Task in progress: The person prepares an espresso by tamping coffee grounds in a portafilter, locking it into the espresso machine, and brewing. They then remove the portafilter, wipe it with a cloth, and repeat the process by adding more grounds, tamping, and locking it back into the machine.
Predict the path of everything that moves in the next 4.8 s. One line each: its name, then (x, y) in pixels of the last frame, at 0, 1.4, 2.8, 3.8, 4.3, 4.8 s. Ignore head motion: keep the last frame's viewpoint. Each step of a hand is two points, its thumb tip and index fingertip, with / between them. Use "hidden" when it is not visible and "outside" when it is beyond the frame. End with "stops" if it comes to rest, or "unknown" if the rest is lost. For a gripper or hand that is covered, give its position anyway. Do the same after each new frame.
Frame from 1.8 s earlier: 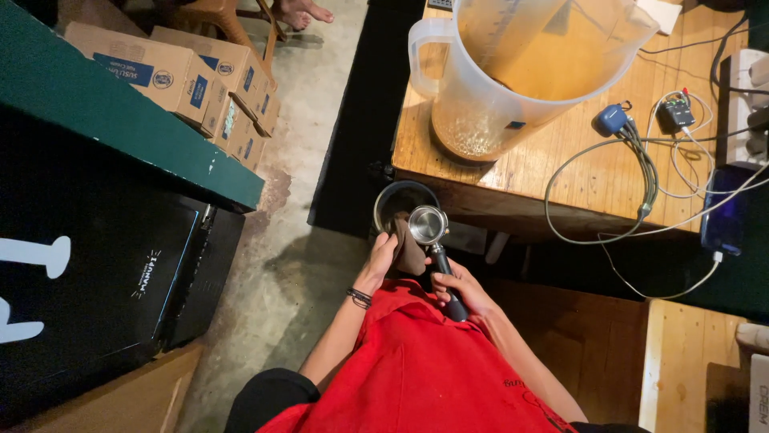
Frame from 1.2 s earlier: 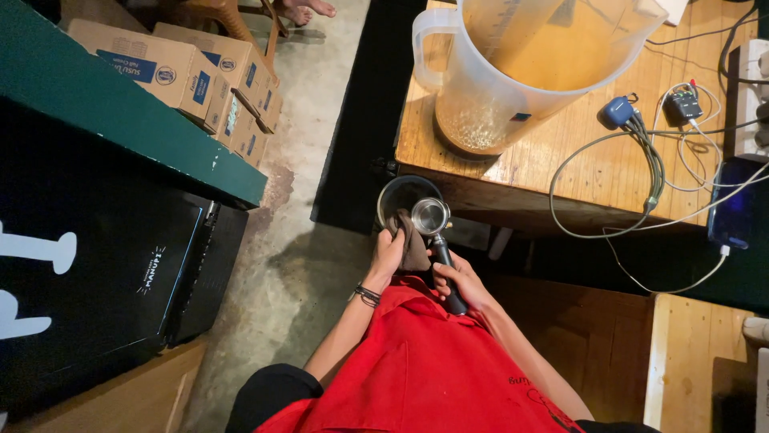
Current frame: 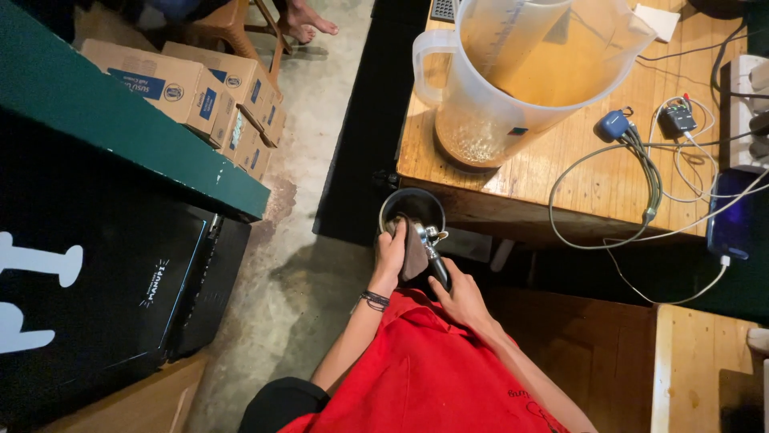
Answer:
empty steel portafilter with black handle: (430, 250) (431, 240) (537, 368) outside outside outside
brown cloth: (412, 250) (391, 233) (395, 251) stops
left hand: (406, 217)/(401, 233) (394, 252)/(383, 245) (536, 328)/(536, 316) outside outside outside
right hand: (432, 280)/(433, 263) (434, 263)/(439, 248) (516, 380)/(522, 378) outside outside outside

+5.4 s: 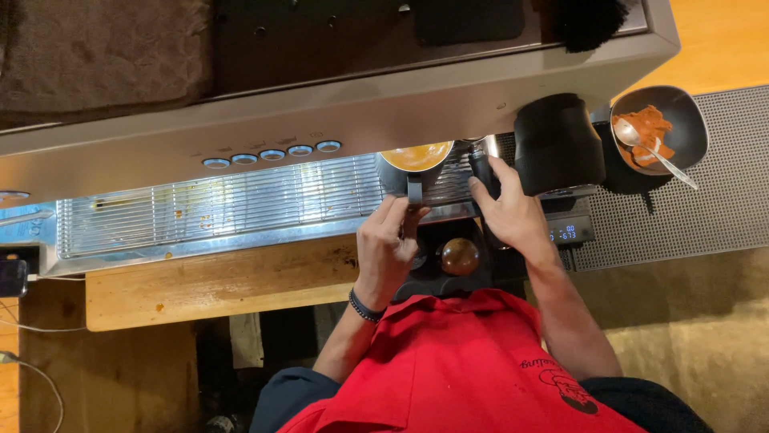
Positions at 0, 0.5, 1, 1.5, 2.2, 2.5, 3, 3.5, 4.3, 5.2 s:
black-handled portafilter with coffee grounds: hidden hidden (606, 43) (586, 34) (620, 172) (601, 175) stops
metal dosing funnel ring: hidden hidden outside outside (600, 156) (577, 168) stops
metal spoon: (651, 150) (651, 150) (651, 150) (651, 150) (651, 150) (651, 150) (651, 150) (651, 150) (673, 139) (692, 162)
left hand: (425, 206)/(422, 215) (423, 213)/(398, 194) (521, 231)/(523, 222) (583, 234)/(586, 223) (594, 252)/(595, 241) (595, 255)/(597, 246) (602, 244)/(595, 238) (596, 247)/(588, 230) (631, 242)/(627, 227) (628, 245)/(622, 228)
right hand: (475, 180)/(481, 164) (475, 190)/(494, 155) (579, 124)/(616, 93) (569, 85)/(583, 73) (624, 192)/(617, 173) (613, 192)/(604, 178) (621, 189)/(616, 156) (636, 171)/(635, 146) (702, 153)/(692, 163) (715, 158)/(697, 162)

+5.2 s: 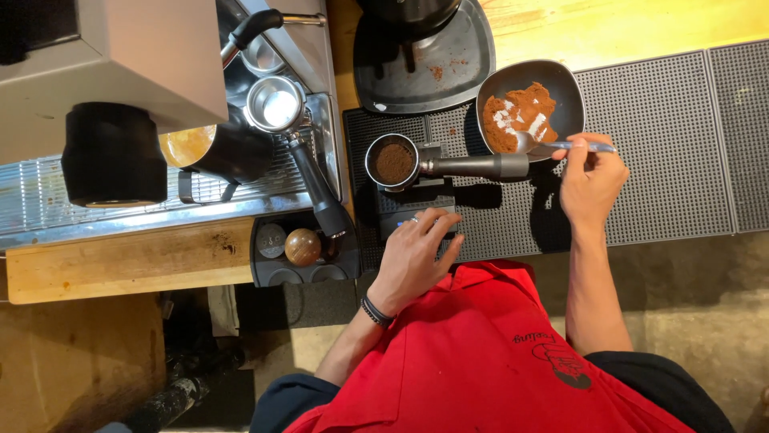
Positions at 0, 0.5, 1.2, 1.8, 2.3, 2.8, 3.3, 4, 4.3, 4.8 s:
metal spoon: (560, 144) (583, 118) (439, 174) (526, 124) (555, 135) (542, 130) (542, 127) (482, 135) (453, 159) (543, 143)
left hand: (461, 236)/(458, 219) (440, 229)/(437, 215) (395, 214)/(387, 199) (414, 214)/(406, 200) (433, 218)/(426, 205) (432, 223)/(429, 206) (423, 220)/(415, 207) (407, 217)/(399, 206) (409, 218)/(401, 204) (426, 221)/(421, 208)
right hand: (582, 141)/(568, 144) (622, 114)/(605, 117) (459, 177)/(449, 168) (571, 130)/(556, 124) (571, 150)/(567, 139) (569, 134)/(555, 129) (565, 128)/(554, 124) (520, 132)/(504, 130) (479, 172)/(467, 164) (559, 158)/(553, 149)

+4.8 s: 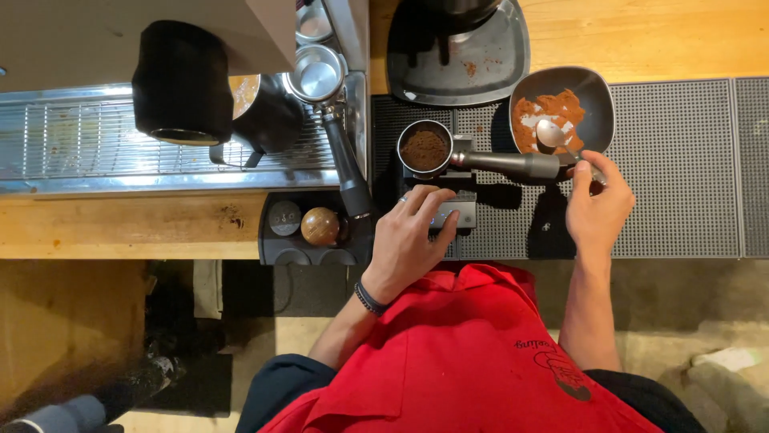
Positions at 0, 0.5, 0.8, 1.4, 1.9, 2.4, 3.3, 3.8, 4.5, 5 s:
black-handled portafilter with coffee grounds: (460, 159) (464, 156) (467, 153) (460, 150) (311, 264) (291, 292) (277, 298) (280, 296) (286, 293) (284, 290)
metal dosing funnel ring: (425, 147) (427, 143) (431, 140) (427, 116) (294, 226) (294, 259) (269, 275) (278, 272) (242, 215) (242, 215)
metal spoon: (570, 149) (547, 128) stops
round black coffee distributor: (284, 218) (284, 218) (284, 218) (284, 218) (284, 218) (284, 218) (284, 218) (284, 218) (275, 242) (268, 262)
left hand: (455, 211)/(452, 197) (452, 214)/(450, 195) (443, 216)/(439, 197) (409, 231)/(402, 216) (294, 286)/(295, 283) (298, 309)/(313, 325) (292, 298)/(299, 318) (297, 293)/(304, 314) stops
right hand: (586, 165)/(580, 156) (491, 170)/(489, 142) (495, 176)/(495, 162) (473, 181)/(489, 170) (339, 297)/(339, 290) (310, 320)/(311, 308) (259, 290)/(284, 249) (269, 292)/(284, 246) (218, 226)/(257, 208) (268, 278)/(253, 238)

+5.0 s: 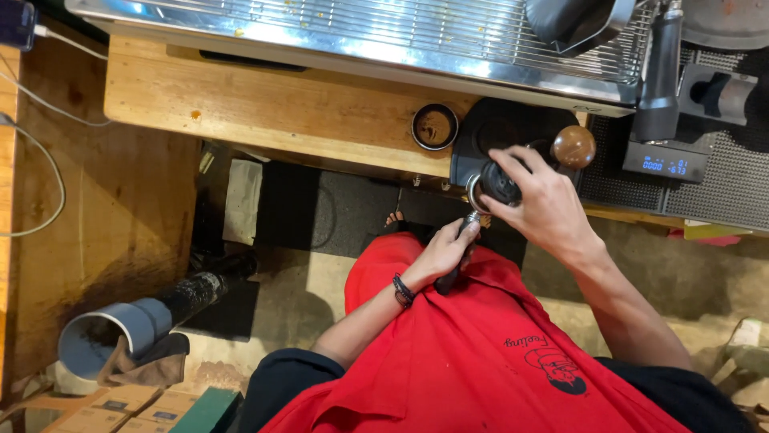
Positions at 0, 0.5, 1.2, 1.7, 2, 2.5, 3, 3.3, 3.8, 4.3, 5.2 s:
round black coffee distributor: (502, 182) (495, 193) (487, 192) (488, 187) (491, 189) (504, 136) stops
tamper with wooden handle: (568, 149) (568, 149) (568, 149) (568, 149) (568, 149) (539, 172) (509, 195) (502, 195) (481, 193) (482, 196) (548, 183)
left hand: (475, 223)/(477, 245) (476, 224)/(476, 246) (475, 221)/(473, 238) (473, 220)/(473, 239) (475, 225)/(474, 243) (472, 224)/(472, 243) (474, 225)/(473, 245) (472, 221)/(469, 240) (468, 217)/(470, 234) (468, 223)/(463, 235) (480, 226)/(482, 244)
right hand: (487, 200)/(488, 152) (491, 223)/(479, 173) (486, 231)/(472, 186) (474, 188)/(517, 178) (492, 217)/(481, 179) (527, 156)/(535, 125) (497, 196)/(504, 181) (487, 196)/(496, 182) (452, 218)/(461, 194) (457, 212)/(472, 199) (533, 190)/(557, 169)

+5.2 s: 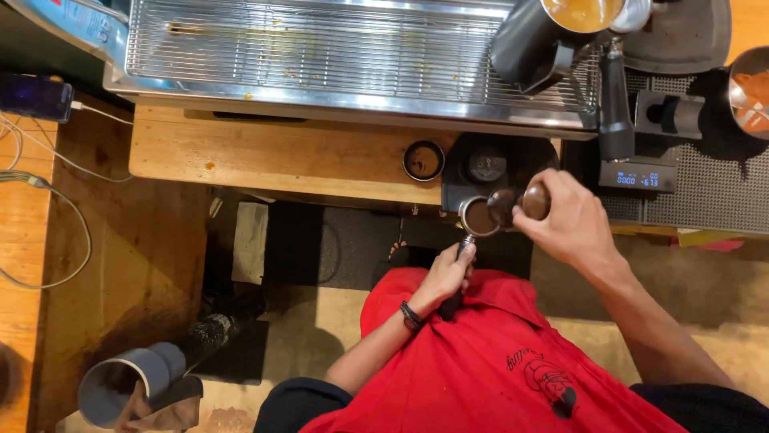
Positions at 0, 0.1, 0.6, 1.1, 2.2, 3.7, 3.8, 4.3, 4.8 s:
black-handled portafilter with coffee grounds: (469, 241) (469, 242) (488, 242) (470, 264) (357, 196) (334, 196) (336, 197) (321, 199) outside
tamper with wooden handle: (526, 203) (531, 190) (538, 180) stops
left hand: (471, 247)/(476, 265) (471, 249)/(478, 264) (495, 249)/(504, 253) (494, 235)/(475, 201) (308, 156)/(318, 175) (324, 181)/(315, 151) (320, 195)/(308, 166) (314, 164)/(318, 156) (231, 124)/(223, 129)
right hand: (513, 210)/(533, 190) (521, 197)/(540, 177) (479, 284)/(479, 297) (480, 305)/(476, 301) (342, 235)/(341, 232) (327, 237)/(325, 233) (331, 238)/(326, 233) (316, 241)/(315, 238) (212, 33)/(219, 22)

